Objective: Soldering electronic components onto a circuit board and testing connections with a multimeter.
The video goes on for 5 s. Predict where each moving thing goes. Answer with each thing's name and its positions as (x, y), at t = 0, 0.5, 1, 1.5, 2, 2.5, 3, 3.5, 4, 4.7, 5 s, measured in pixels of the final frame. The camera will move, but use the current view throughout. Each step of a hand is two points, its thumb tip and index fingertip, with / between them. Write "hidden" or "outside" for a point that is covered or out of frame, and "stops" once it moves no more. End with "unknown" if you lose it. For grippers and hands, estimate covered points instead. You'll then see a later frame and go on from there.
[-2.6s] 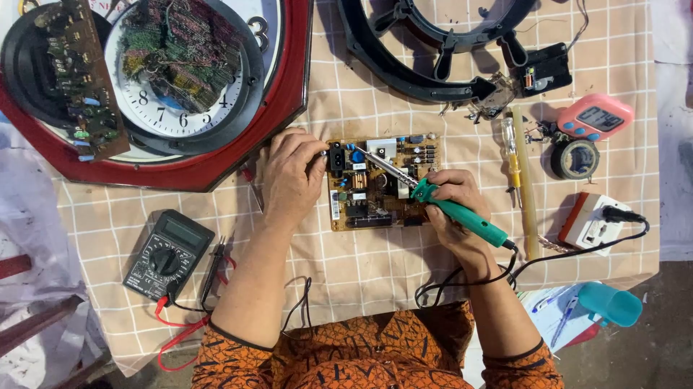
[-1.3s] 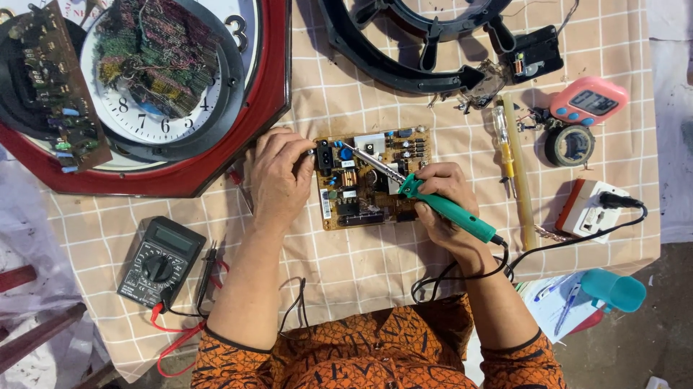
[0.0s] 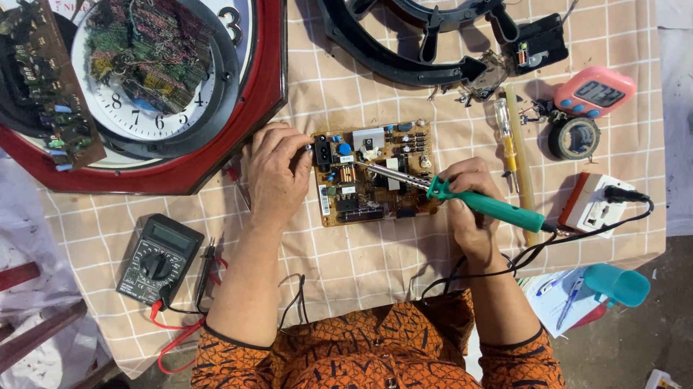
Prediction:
green-handled soldering iron: (449, 191) (448, 189) (449, 187) (446, 188) (448, 192) (522, 169) (520, 159) (500, 156) (525, 162) (525, 146) (539, 129)
right hand: (457, 198)/(454, 190) (453, 194)/(451, 186) (454, 188)/(452, 181) (450, 190)/(450, 183) (451, 196)/(450, 192) (537, 166)/(529, 167) (536, 153)/(527, 153) (507, 157)/(511, 148) (544, 160)/(537, 156) (552, 144)/(539, 133) (564, 111)/(550, 112)

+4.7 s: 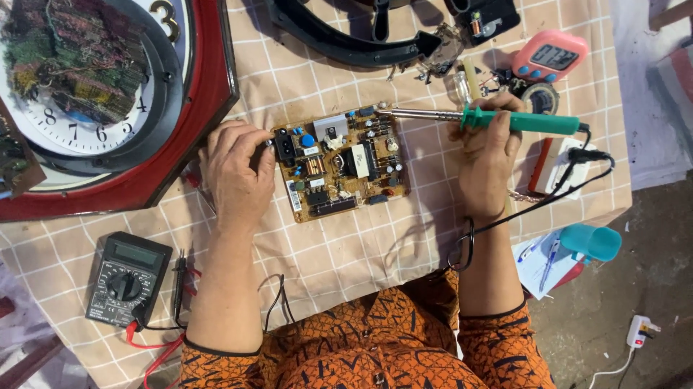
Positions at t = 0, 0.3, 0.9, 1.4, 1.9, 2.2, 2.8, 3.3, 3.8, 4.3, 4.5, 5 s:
green-handled soldering iron: (483, 119) (493, 100) (475, 94) (473, 87) (472, 88) (471, 88) (472, 88) (472, 99) (453, 98) (446, 99) (446, 95) (449, 89)
right hand: (507, 114)/(495, 105) (514, 80)/(502, 82) (494, 75)/(483, 78) (480, 82)/(476, 74) (476, 83)/(476, 76) (476, 82)/(475, 75) (477, 83)/(477, 75) (484, 90)/(482, 87) (458, 89)/(458, 88) (452, 91)/(451, 90) (451, 87)/(449, 86) (445, 87)/(448, 82)

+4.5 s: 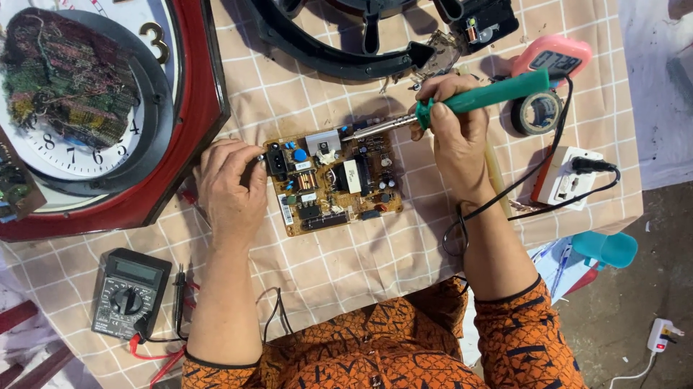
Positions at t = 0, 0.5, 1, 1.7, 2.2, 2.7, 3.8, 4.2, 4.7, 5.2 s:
green-handled soldering iron: (436, 110) (439, 105) (438, 106) (442, 118) (432, 124) (427, 132) (427, 126) (428, 124) (432, 126) (522, 125)
right hand: (441, 103)/(440, 101) (434, 104)/(438, 98) (435, 103)/(437, 94) (443, 115)/(443, 107) (431, 125)/(430, 117) (425, 135)/(425, 127) (425, 128)/(423, 121) (431, 123)/(430, 116) (435, 125)/(427, 115) (529, 110)/(521, 117)

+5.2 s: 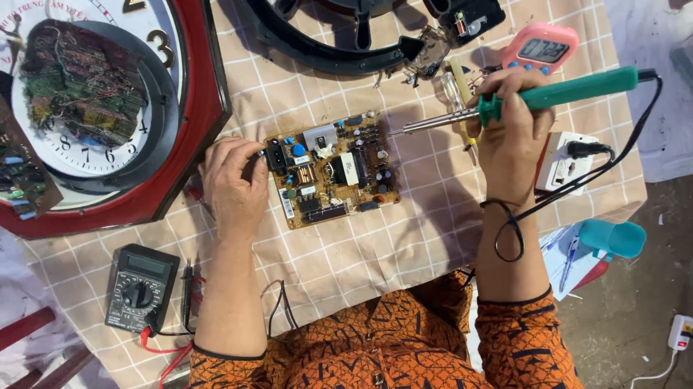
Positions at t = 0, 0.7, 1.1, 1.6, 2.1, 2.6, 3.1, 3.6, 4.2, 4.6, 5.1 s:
green-handled soldering iron: (504, 105) (475, 104) (474, 103) (473, 101) (472, 101) (473, 102) (490, 104) (479, 103) stops
right hand: (509, 90)/(503, 97) (479, 92)/(472, 95) (478, 90)/(469, 93) (478, 89)/(470, 89) (476, 90)/(469, 86) (478, 91)/(468, 88) (496, 88)/(490, 91) (483, 89)/(476, 89) (482, 97)/(490, 80) stops

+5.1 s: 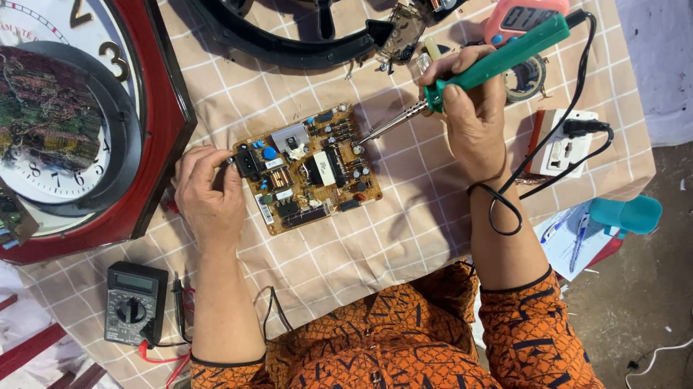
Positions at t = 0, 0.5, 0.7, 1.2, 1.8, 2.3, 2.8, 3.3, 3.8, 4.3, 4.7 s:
green-handled soldering iron: (447, 90) (445, 89) (444, 115) (425, 145) (424, 164) (424, 160) (426, 149) (449, 215) (410, 246) (403, 255) (393, 262)
right hand: (448, 87)/(455, 70) (448, 88)/(454, 71) (441, 107)/(455, 98) (433, 139)/(442, 128) (415, 172)/(412, 161) (415, 165)/(412, 155) (431, 150)/(428, 140) (444, 225)/(451, 209) (395, 248)/(410, 244) (385, 262)/(399, 255) (373, 260)/(381, 266)

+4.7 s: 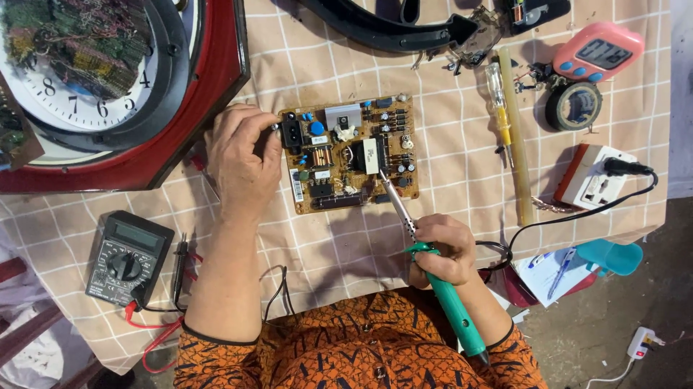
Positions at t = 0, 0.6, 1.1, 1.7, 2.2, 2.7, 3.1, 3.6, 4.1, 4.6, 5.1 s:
green-handled soldering iron: (427, 260) (424, 271) (411, 267) (403, 267) (406, 270) (420, 260) (451, 226) (434, 229) (416, 226) (416, 220) (407, 227)
right hand: (405, 255)/(413, 262) (404, 270)/(410, 275) (391, 267)/(396, 272) (383, 266)/(390, 271) (385, 265)/(389, 273) (401, 268)/(405, 263) (458, 233)/(456, 229) (435, 236)/(438, 227) (405, 233)/(410, 228) (420, 231)/(411, 214) (410, 250)/(407, 224)

